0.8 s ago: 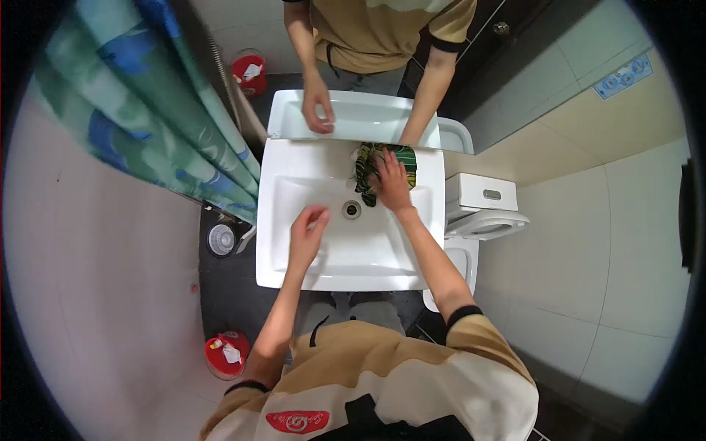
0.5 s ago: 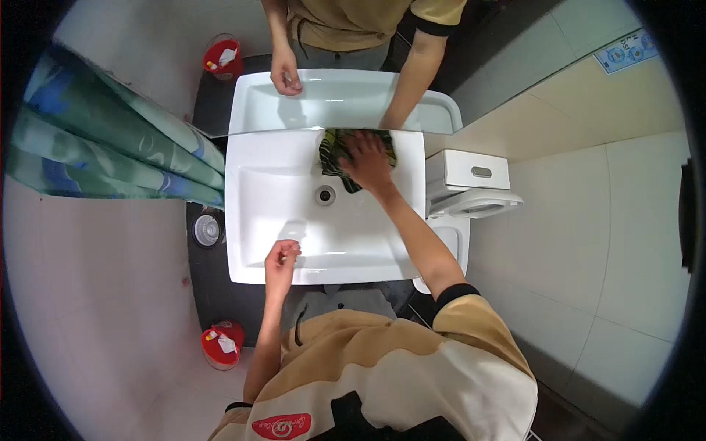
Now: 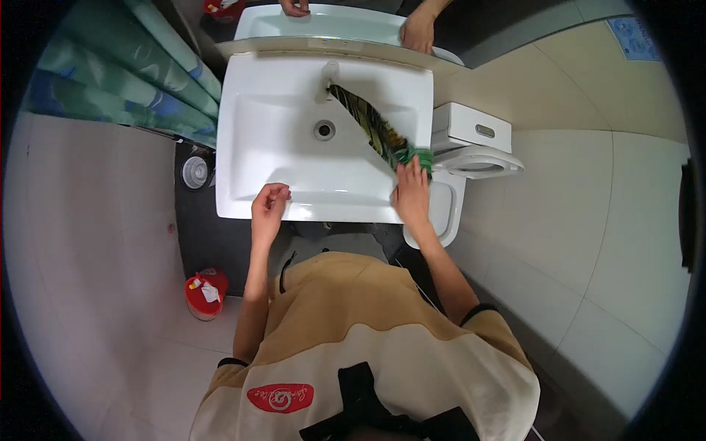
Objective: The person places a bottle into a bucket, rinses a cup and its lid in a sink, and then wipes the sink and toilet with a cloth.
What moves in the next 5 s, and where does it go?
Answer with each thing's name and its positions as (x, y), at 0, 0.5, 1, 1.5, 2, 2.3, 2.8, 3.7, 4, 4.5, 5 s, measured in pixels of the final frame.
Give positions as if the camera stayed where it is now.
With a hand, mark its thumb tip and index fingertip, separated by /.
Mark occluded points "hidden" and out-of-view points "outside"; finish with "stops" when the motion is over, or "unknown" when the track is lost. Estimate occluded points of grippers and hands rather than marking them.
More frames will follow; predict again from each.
green and yellow striped cloth: (384, 135) (245, 199) (345, 258) (395, 192) (368, 209) (210, 204) (204, 109) (257, 104) (342, 129) (294, 101) (346, 113)
left hand: (284, 190)/(288, 190) (190, 238)/(193, 235) (195, 242)/(198, 239) (219, 228)/(222, 227) (198, 237)/(201, 237) (165, 236)/(167, 235) (155, 233)/(158, 235) (170, 250)/(173, 251) (194, 235)/(196, 236) (205, 221)/(206, 220) (148, 212)/(151, 213)
right hand: (398, 182)/(400, 161) (242, 243)/(241, 231) (370, 265)/(383, 258) (400, 175)/(405, 152) (352, 217)/(358, 204) (190, 224)/(193, 201) (184, 125)/(182, 106) (262, 118)/(264, 96) (371, 131)/(371, 127) (277, 111)/(276, 106) (339, 117)/(342, 116)

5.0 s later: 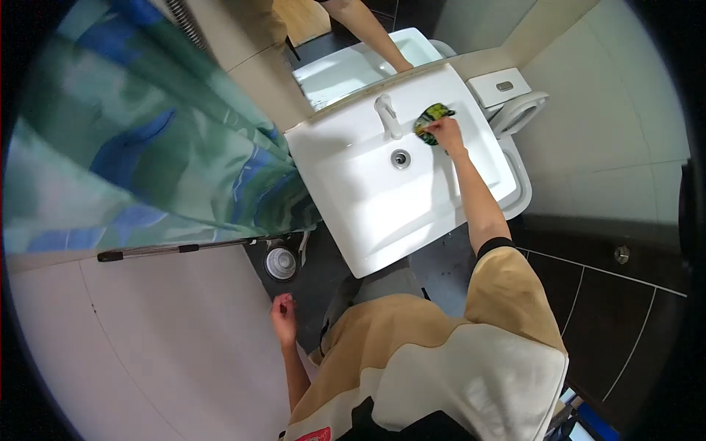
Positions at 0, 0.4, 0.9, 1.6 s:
green and yellow striped cloth: (431, 122) (420, 159) (442, 153) (415, 193)
left hand: (290, 298)/(292, 298) (290, 319)/(290, 319) (315, 296)/(316, 296) (396, 304)/(396, 304)
right hand: (428, 128)/(429, 127) (471, 123)/(461, 120) (456, 165)/(434, 156) (430, 206)/(414, 205)

